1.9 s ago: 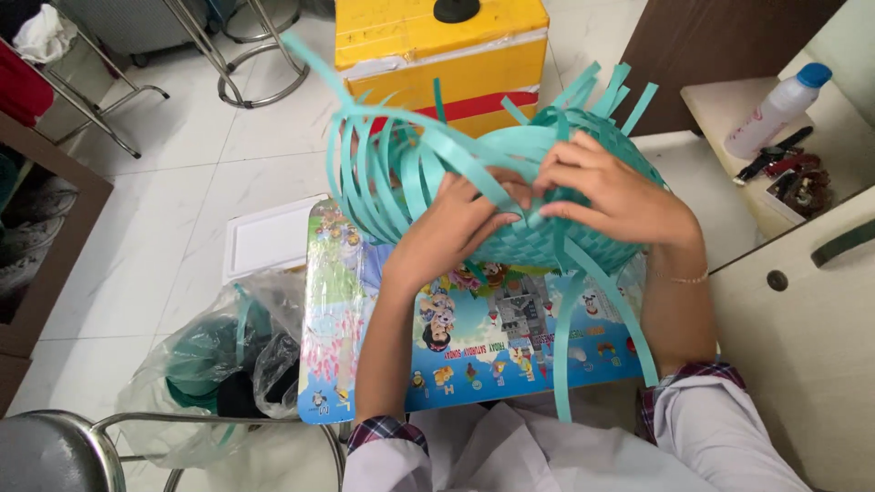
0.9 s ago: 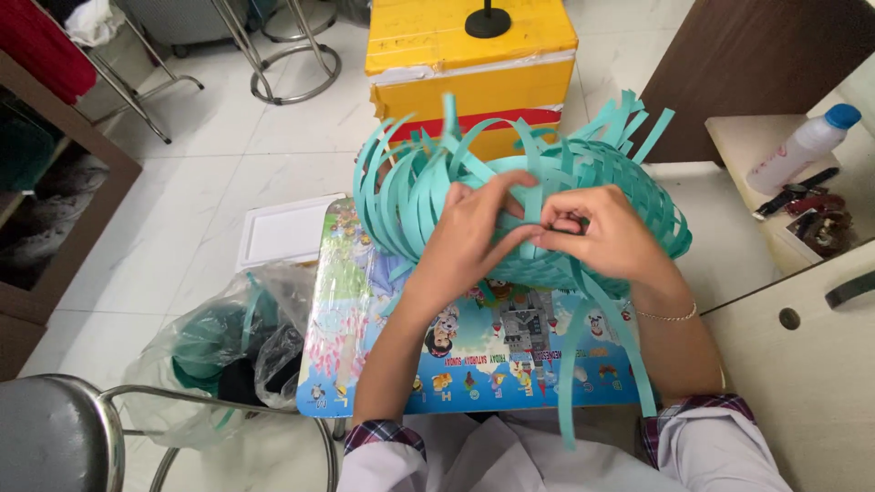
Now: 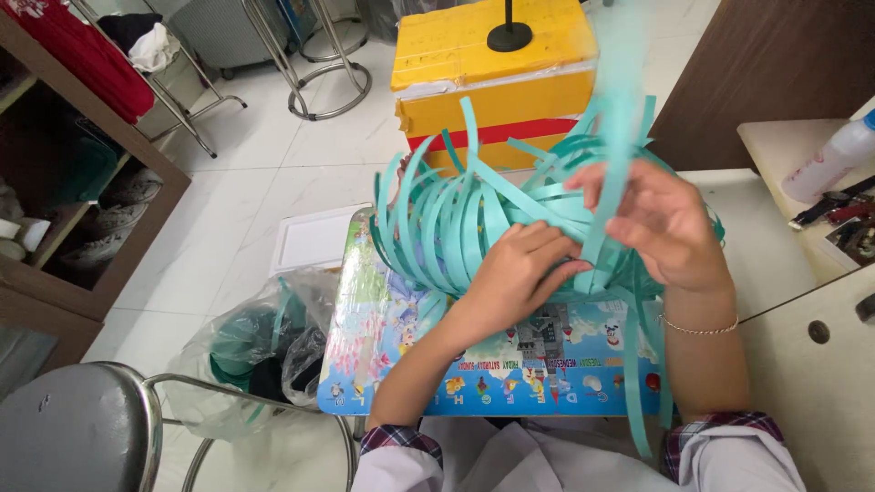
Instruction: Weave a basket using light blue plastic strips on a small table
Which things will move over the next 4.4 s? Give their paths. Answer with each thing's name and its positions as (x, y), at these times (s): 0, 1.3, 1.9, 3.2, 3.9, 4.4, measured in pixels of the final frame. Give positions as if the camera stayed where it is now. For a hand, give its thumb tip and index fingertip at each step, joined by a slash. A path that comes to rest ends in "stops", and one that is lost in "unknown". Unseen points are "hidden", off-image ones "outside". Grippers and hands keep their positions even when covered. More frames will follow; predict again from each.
light blue woven plastic basket: (544, 230) (533, 232) (541, 232) (538, 239) (547, 244) (531, 252)
left hand: (586, 267)/(575, 259) (540, 213)/(531, 230) (561, 237)/(549, 236) (545, 223)/(540, 222) (542, 224)/(542, 220) (541, 229)/(539, 231)
right hand: (602, 225)/(594, 190) (605, 212)/(600, 218) (574, 225)/(568, 215) (562, 228)/(569, 217) (591, 210)/(586, 216) (566, 258)/(583, 234)

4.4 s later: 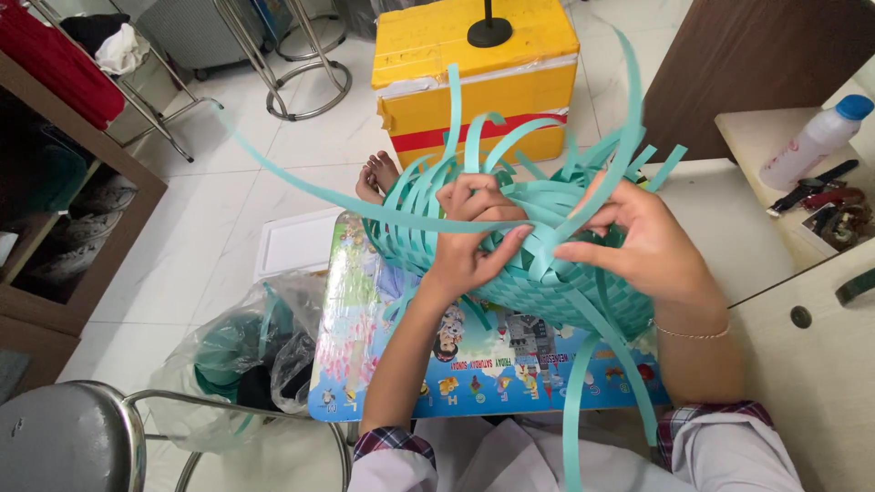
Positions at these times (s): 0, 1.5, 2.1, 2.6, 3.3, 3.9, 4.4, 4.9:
light blue woven plastic basket: (520, 246) (515, 231) (514, 243) (509, 248) (511, 250) (524, 252) (517, 262) (510, 264)
left hand: (529, 223)/(527, 225) (539, 226)/(532, 219) (529, 215)/(528, 198) (529, 225)/(519, 211) (546, 257)/(530, 246) (545, 256)/(540, 238) (534, 241)/(532, 230) (536, 265)/(524, 260)
right hand: (556, 251)/(571, 226) (575, 187)/(605, 161) (548, 218)/(556, 180) (534, 222)/(537, 206) (568, 242)/(574, 233) (583, 262)/(595, 246) (566, 262)/(566, 237) (553, 252)/(560, 240)

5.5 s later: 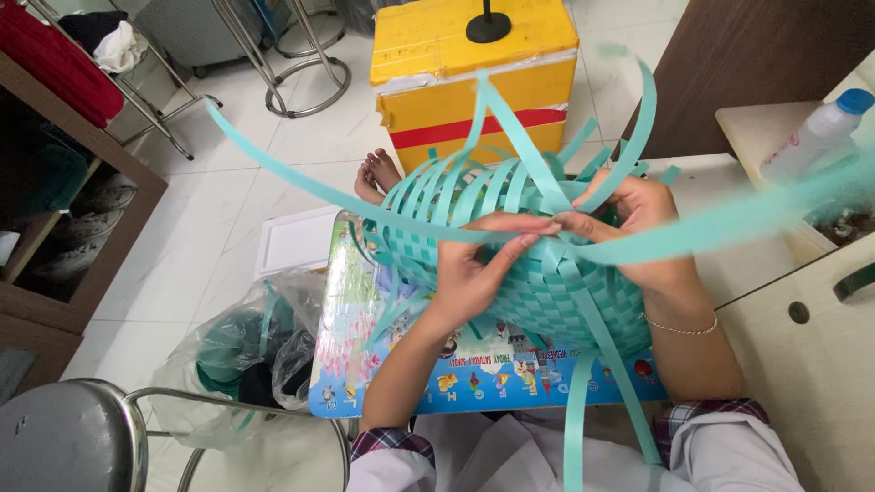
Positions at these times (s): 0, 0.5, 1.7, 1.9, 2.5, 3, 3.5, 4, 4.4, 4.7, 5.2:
light blue woven plastic basket: (513, 260) (513, 261) (517, 258) (517, 262) (513, 268) (530, 285) (516, 286) (513, 274) (515, 283) (521, 283) (525, 280)
left hand: (541, 238)/(551, 224) (542, 242)/(559, 239) (551, 272)/(558, 237) (548, 269)/(566, 252) (550, 295)/(572, 272) (565, 338)/(573, 330) (551, 341)/(565, 315) (563, 334)/(586, 300) (553, 297)/(571, 270) (549, 288)/(565, 258) (545, 272)/(510, 285)
right hand: (560, 215)/(576, 208) (552, 259)/(565, 242) (586, 253)/(593, 256) (582, 266)/(584, 253) (576, 286)/(598, 277) (555, 341)/(596, 326) (546, 343)/(570, 318) (624, 302)/(618, 311) (606, 252)/(611, 269) (612, 229)/(622, 264) (614, 207)/(621, 230)

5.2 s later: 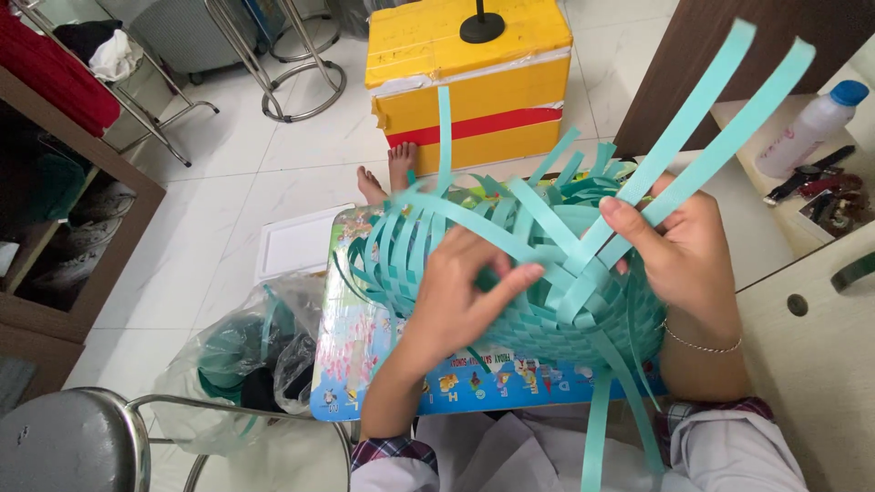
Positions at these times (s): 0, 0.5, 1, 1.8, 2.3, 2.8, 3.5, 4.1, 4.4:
light blue woven plastic basket: (517, 276) (520, 277) (529, 273) (522, 274) (523, 279) (523, 275) (530, 275) (541, 272) (538, 263)
left hand: (535, 266)/(503, 281) (570, 276)/(560, 275) (584, 292)/(556, 300) (602, 336)/(581, 347) (623, 361)/(605, 337) (620, 347)/(600, 328) (591, 305)/(591, 317) (592, 315)/(578, 325) (591, 299)/(569, 308)
right hand: (603, 201)/(610, 224) (612, 209)/(620, 237) (654, 193)/(649, 219) (631, 237)/(614, 270) (638, 276)/(642, 284) (625, 254)/(634, 276) (622, 264)/(618, 278) (633, 257)/(640, 283) (648, 209)/(643, 236)

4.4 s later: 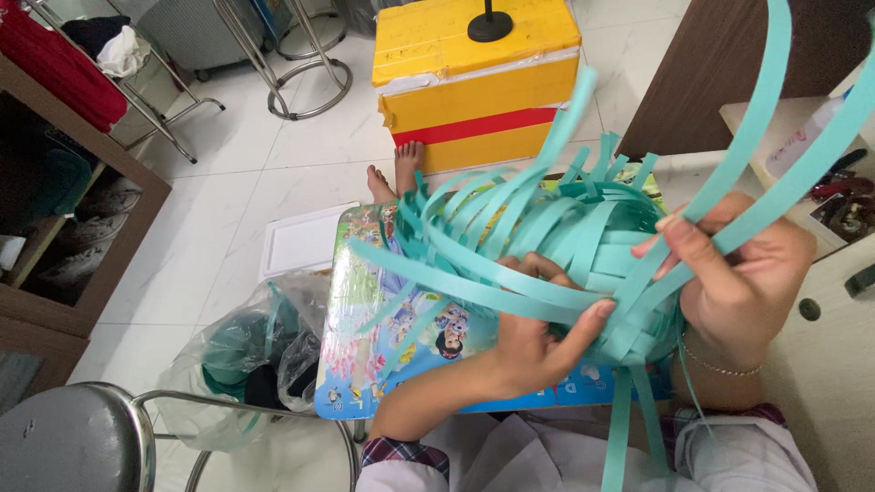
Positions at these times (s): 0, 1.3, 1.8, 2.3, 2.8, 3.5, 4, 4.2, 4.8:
left hand: (604, 304)/(581, 312) (569, 267)/(567, 260) (549, 249)/(549, 246) (532, 229)/(543, 210) (549, 242)/(550, 219) (548, 259)/(546, 245) (546, 254)/(552, 243) (552, 252)/(548, 235) (558, 278)/(540, 211)
right hand: (664, 213)/(658, 241) (583, 301)/(557, 245) (561, 260)/(558, 257) (583, 227)/(576, 220) (586, 232)/(576, 219) (601, 221)/(594, 212) (596, 223)/(587, 213) (591, 243)/(579, 228) (573, 288)/(584, 268)

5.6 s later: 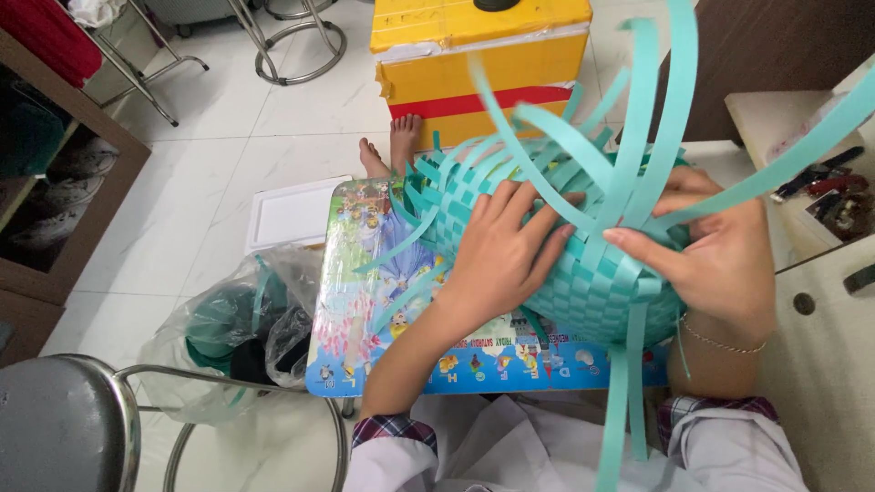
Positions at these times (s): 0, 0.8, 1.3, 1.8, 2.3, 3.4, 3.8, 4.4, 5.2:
left hand: (570, 227)/(577, 198) (547, 247)/(585, 221) (353, 176)/(264, 173) (265, 213)/(105, 331) (550, 226)/(554, 180) (557, 227)/(544, 230) (568, 251)/(559, 242) (538, 236)/(532, 227) (588, 231)/(546, 190)
right hand: (608, 231)/(628, 224) (595, 246)/(608, 231) (588, 231)/(600, 223) (583, 228)/(595, 218) (561, 257)/(569, 244) (570, 247)/(616, 265) (575, 239)/(629, 256) (567, 242)/(583, 251) (567, 249)/(581, 253)

